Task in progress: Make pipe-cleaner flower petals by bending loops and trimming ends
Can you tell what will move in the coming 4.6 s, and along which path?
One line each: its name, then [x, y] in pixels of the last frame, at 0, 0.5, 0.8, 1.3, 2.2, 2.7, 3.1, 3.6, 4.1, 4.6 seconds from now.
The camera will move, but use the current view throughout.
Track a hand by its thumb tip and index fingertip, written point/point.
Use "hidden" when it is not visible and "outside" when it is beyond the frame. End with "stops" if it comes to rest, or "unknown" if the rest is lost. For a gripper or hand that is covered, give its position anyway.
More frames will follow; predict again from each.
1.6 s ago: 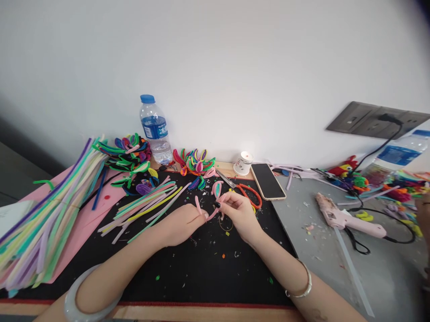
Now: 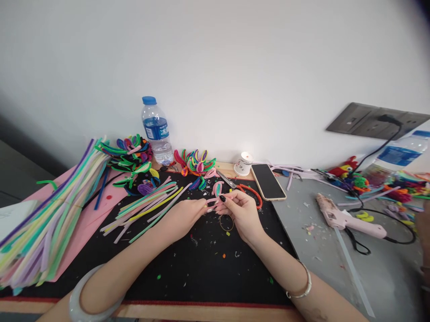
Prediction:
pink and yellow pipe-cleaner petal: [212, 205] [212, 204] [214, 205] [215, 206] [213, 199] [211, 197] [211, 201] [216, 221] [215, 225] [213, 222]
left hand: [208, 208]/[205, 215] [207, 209]/[203, 214] [208, 209]/[203, 217] [209, 211]/[207, 220] [207, 200]/[207, 213] [206, 197]/[205, 210] [207, 199]/[202, 213] [212, 215]/[206, 227] [211, 220]/[202, 229] [210, 221]/[206, 229]
right hand: [223, 197]/[225, 199] [225, 197]/[225, 198] [226, 196]/[225, 197] [226, 195]/[227, 199] [226, 195]/[227, 200] [224, 196]/[226, 203] [220, 204]/[220, 207] [214, 219]/[215, 219] [212, 223]/[216, 224] [210, 219]/[213, 227]

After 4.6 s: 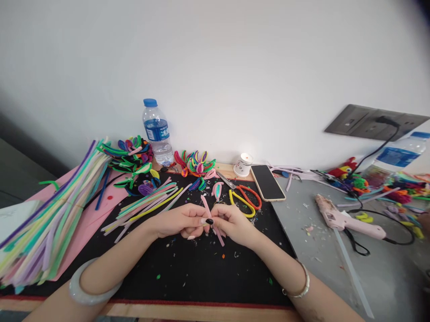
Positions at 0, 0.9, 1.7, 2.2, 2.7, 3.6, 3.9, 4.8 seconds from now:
pink and yellow pipe-cleaner petal: [212, 222] [220, 220] [213, 218] [217, 212] [213, 204] [207, 201] [206, 208] [210, 220]
left hand: [209, 221]/[206, 229] [214, 212]/[209, 225] [214, 214]/[210, 225] [213, 214]/[205, 229] [213, 207]/[217, 212] [201, 200]/[211, 193] [204, 197]/[206, 202] [214, 210]/[213, 206]
right hand: [210, 219]/[213, 227] [215, 209]/[223, 218] [216, 214]/[215, 216] [214, 210]/[219, 220] [226, 195]/[228, 209] [218, 202]/[221, 209] [218, 203]/[221, 211] [218, 203]/[222, 213]

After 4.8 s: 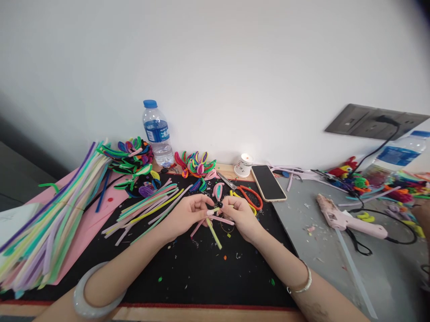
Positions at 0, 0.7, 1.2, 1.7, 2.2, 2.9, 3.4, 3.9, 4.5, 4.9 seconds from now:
pink and yellow pipe-cleaner petal: [211, 221] [206, 199] [205, 196] [206, 199] [209, 202] [208, 201] [210, 205] [209, 203] [206, 196] [212, 197]
left hand: [215, 211]/[214, 207] [203, 195]/[203, 188] [202, 195]/[202, 188] [201, 195]/[204, 190] [205, 198]/[208, 192] [205, 197]/[207, 191] [206, 200]/[208, 193] [206, 199]/[208, 192] [202, 193]/[201, 189] [208, 199]/[207, 196]
right hand: [219, 204]/[223, 214] [205, 226]/[203, 220] [219, 212]/[220, 225] [221, 202]/[221, 211] [224, 198]/[223, 208] [227, 196]/[228, 204] [226, 199]/[226, 203] [225, 199]/[227, 206] [216, 208]/[218, 209] [222, 199]/[221, 205]

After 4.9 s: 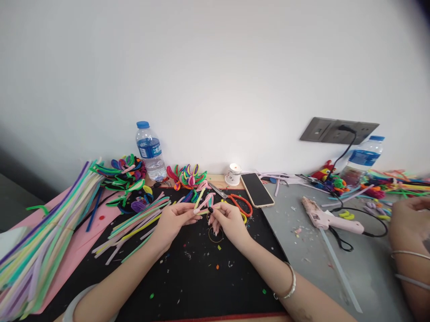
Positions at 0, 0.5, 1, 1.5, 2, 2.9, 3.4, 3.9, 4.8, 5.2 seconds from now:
pink and yellow pipe-cleaner petal: [202, 207] [205, 211] [206, 218] [204, 217] [206, 211] [202, 218] [204, 222] [206, 217] [204, 216] [203, 224]
left hand: [198, 209]/[197, 206] [202, 215]/[202, 216] [205, 220]/[205, 222] [206, 221]/[209, 229] [201, 212]/[202, 224] [201, 216]/[209, 216] [208, 228]/[204, 232] [206, 219]/[203, 232] [197, 214]/[188, 231] [206, 223]/[202, 236]
right hand: [211, 208]/[211, 214] [212, 206]/[212, 212] [212, 207]/[212, 212] [210, 209]/[213, 217] [215, 203]/[219, 212] [212, 209]/[212, 213] [208, 214]/[208, 215] [213, 208]/[214, 214] [216, 210]/[212, 213] [208, 219]/[204, 218]

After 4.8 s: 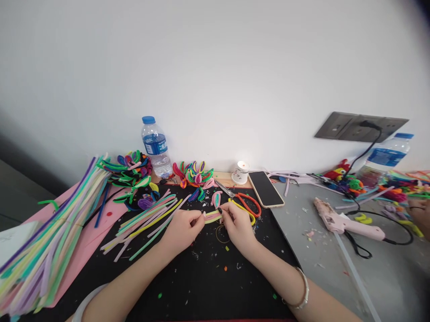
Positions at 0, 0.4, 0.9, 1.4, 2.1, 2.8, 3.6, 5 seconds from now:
pink and yellow pipe-cleaner petal: [212, 216] [212, 224] [210, 224] [212, 225] [204, 238] [200, 214] [192, 201] [191, 220]
red and yellow handled scissors: [234, 196] [234, 196] [234, 196] [234, 196] [234, 196] [233, 196] [223, 204] [225, 215]
left hand: [205, 214]/[196, 231] [214, 224]/[210, 237] [209, 221]/[206, 237] [210, 223]/[208, 238] [216, 228]/[209, 245] [204, 208]/[203, 223] [193, 200]/[196, 209] [201, 210]/[198, 221]
right hand: [224, 210]/[220, 214] [216, 219]/[212, 218] [216, 218]/[219, 232] [218, 219]/[225, 228] [217, 223]/[226, 234] [242, 208]/[241, 199] [221, 218]/[232, 211] [227, 230]/[240, 223]

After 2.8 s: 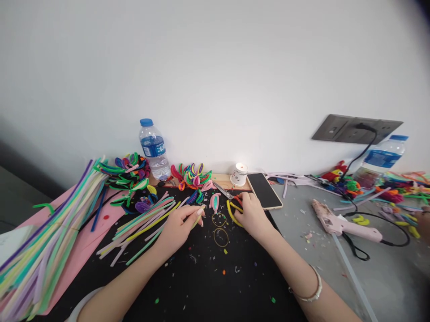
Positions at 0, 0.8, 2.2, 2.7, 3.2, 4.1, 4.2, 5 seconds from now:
pink and yellow pipe-cleaner petal: [198, 217] [190, 204] [189, 224] [189, 216] [192, 203] [188, 219] [188, 229] [190, 202]
red and yellow handled scissors: [231, 198] [221, 206] [223, 218] [223, 214] [217, 214] [219, 219] [218, 221] [214, 215]
left hand: [202, 211]/[201, 226] [191, 203]/[194, 212] [199, 213]/[196, 224] [198, 209]/[199, 214] [191, 204]/[194, 204] [191, 216]/[194, 212] [191, 224]/[195, 219] [188, 203]/[193, 201]
right hand: [241, 210]/[240, 201] [220, 221]/[231, 213] [225, 233]/[238, 226] [224, 228]/[238, 223] [216, 226]/[232, 227] [222, 234]/[235, 225] [220, 237]/[233, 226] [214, 226]/[231, 231]

